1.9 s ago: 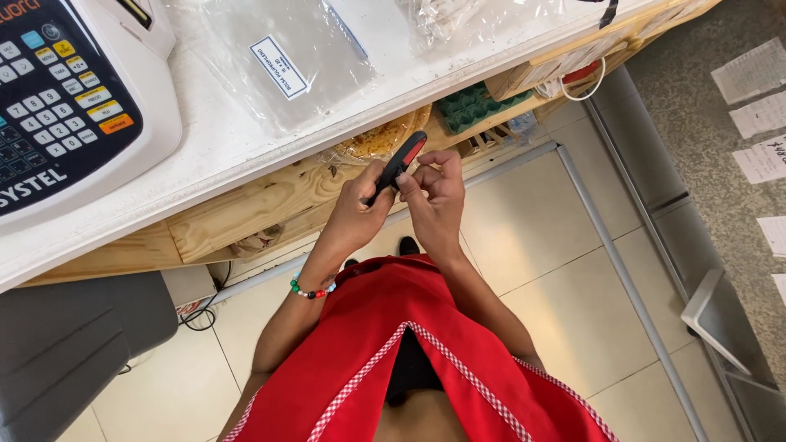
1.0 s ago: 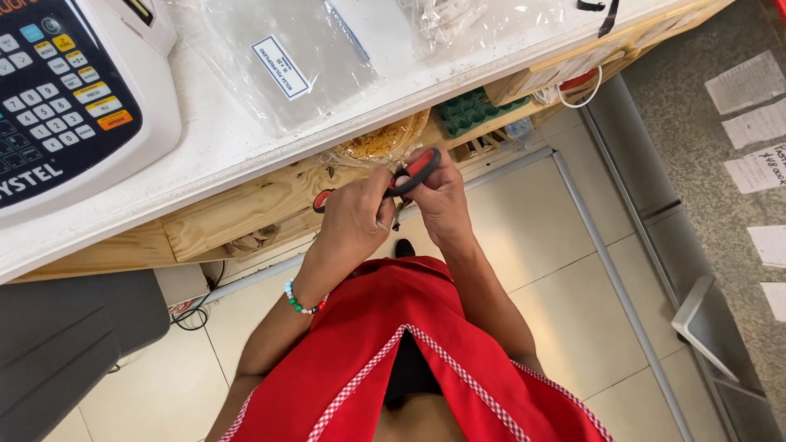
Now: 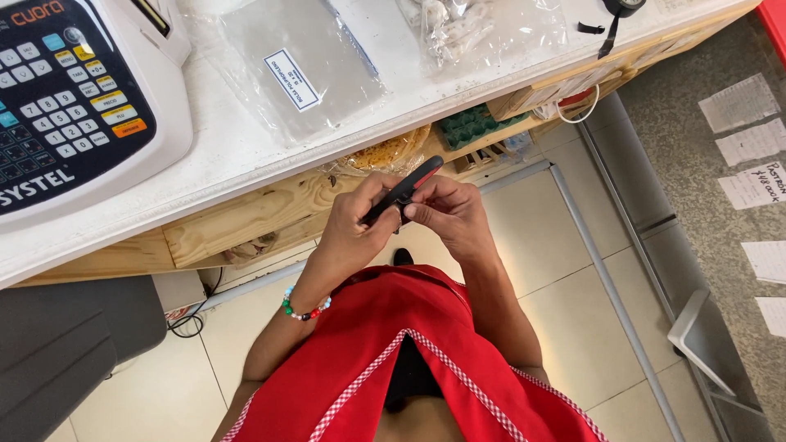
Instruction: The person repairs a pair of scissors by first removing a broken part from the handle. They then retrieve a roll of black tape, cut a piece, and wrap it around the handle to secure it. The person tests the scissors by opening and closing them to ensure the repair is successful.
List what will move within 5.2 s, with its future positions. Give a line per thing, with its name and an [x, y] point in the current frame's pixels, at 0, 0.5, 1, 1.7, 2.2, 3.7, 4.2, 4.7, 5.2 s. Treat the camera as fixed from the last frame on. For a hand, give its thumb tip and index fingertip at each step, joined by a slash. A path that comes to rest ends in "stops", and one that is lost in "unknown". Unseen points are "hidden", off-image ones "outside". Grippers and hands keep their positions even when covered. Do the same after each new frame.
black and red scissors: [386, 204] [396, 211] [399, 226] [408, 238] [405, 237] [396, 188] [385, 188] [368, 179] [353, 171]
strip of black tape: [404, 211] [414, 243] [397, 218] [418, 220] [413, 215] [406, 192] [400, 186] [396, 197] [370, 167]
left hand: [396, 208]/[407, 189] [407, 212]/[404, 210] [410, 244]/[384, 225] [423, 258]/[398, 230] [425, 249]/[426, 240] [397, 191]/[403, 188] [381, 173]/[389, 180] [367, 160]/[372, 172] [351, 146]/[360, 158]
right hand: [396, 212]/[407, 203] [396, 221]/[410, 219] [420, 230]/[406, 219] [428, 214]/[417, 208] [413, 216]/[424, 193] [401, 201]/[417, 194] [393, 203]/[417, 200] [410, 236]/[437, 214] [423, 243]/[418, 215]

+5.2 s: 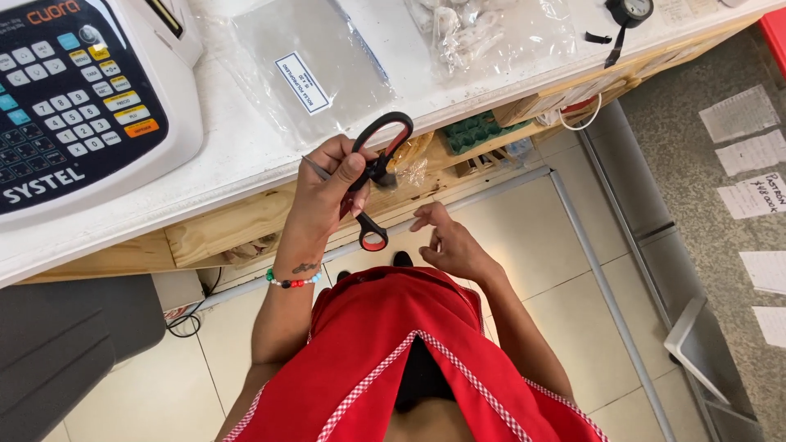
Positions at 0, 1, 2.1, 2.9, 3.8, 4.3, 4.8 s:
black and red scissors: [366, 178] [376, 206] [399, 204] [418, 223] [419, 242] [415, 226] [411, 210]
strip of black tape: [383, 174] [388, 233] hidden [464, 239] [447, 192] [426, 188] [445, 189]
left hand: [365, 154]/[373, 165] [396, 183]/[385, 182] [413, 218]/[402, 168] [431, 229]/[446, 221] [431, 253]/[444, 242] [419, 235]/[427, 220] [418, 217]/[415, 204]
right hand: [430, 250]/[425, 222] [385, 207]/[388, 210] [406, 210]/[422, 210] [426, 204]/[434, 192] [427, 212]/[417, 183] [408, 189]/[454, 184] [445, 211]/[455, 200]

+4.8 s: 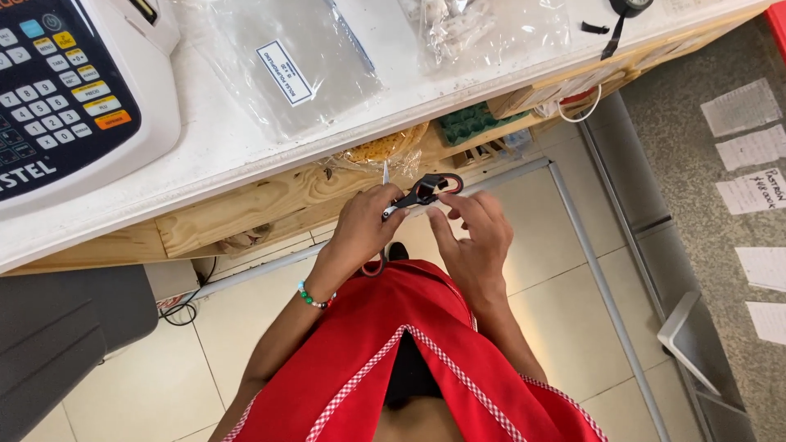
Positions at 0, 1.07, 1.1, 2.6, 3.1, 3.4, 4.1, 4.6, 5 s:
black and red scissors: [399, 205] [389, 174] [388, 175] [409, 169] [423, 171] [417, 173] [414, 208] [425, 202] [417, 214]
strip of black tape: [432, 184] [392, 206] [390, 207] hidden [428, 214] [438, 206] [453, 219] [485, 200] [448, 200]
left hand: [406, 212]/[403, 199] [392, 180]/[388, 174] [391, 178]/[389, 174] [362, 181]/[350, 130] [418, 161]/[431, 192] [417, 172]/[415, 199] [423, 223]/[415, 232] [436, 211]/[431, 229] [429, 222]/[434, 241]
right hand: [432, 207]/[443, 196] [442, 211]/[424, 197] [451, 198]/[438, 186] [429, 171]/[424, 163] [435, 169]/[444, 164] [427, 166]/[435, 167] [417, 190]/[420, 175] [449, 193]/[456, 190] [424, 192]/[421, 192]

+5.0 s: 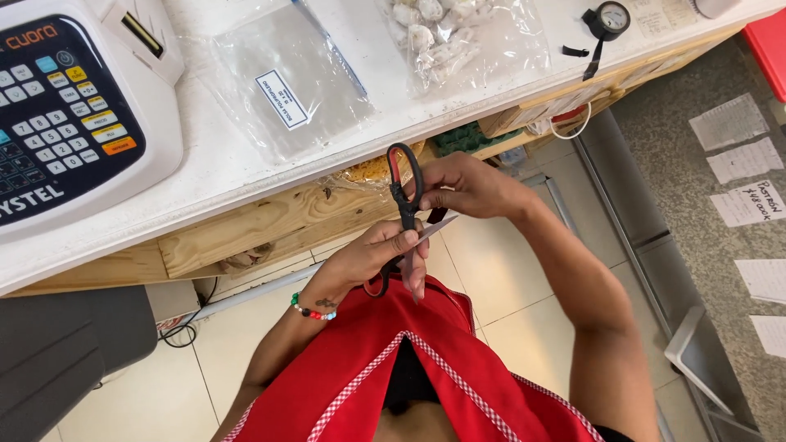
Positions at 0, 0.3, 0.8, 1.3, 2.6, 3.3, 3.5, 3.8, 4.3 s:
black and red scissors: [408, 227] [408, 234] [411, 205] [418, 192] [402, 207] [367, 222] [373, 211] [373, 215] [369, 181]
strip of black tape: [437, 214] [442, 209] [449, 200] [446, 186] [448, 210] [404, 220] [384, 235] [384, 220] [390, 184]
left hand: [420, 235]/[425, 254] [430, 263]/[428, 264] [411, 226]/[405, 220] [430, 208]/[427, 203] [412, 236]/[410, 222] [365, 250]/[351, 249] [375, 227]/[357, 254] [382, 229]/[361, 256] [364, 194]/[374, 186]
right hand: [415, 206]/[411, 207] [406, 210]/[400, 218] [437, 211]/[437, 206] [449, 187]/[452, 189] [404, 186]/[405, 181] [432, 197]/[420, 181] [403, 241]/[395, 219] [382, 215]/[390, 215] [406, 189]/[409, 193]

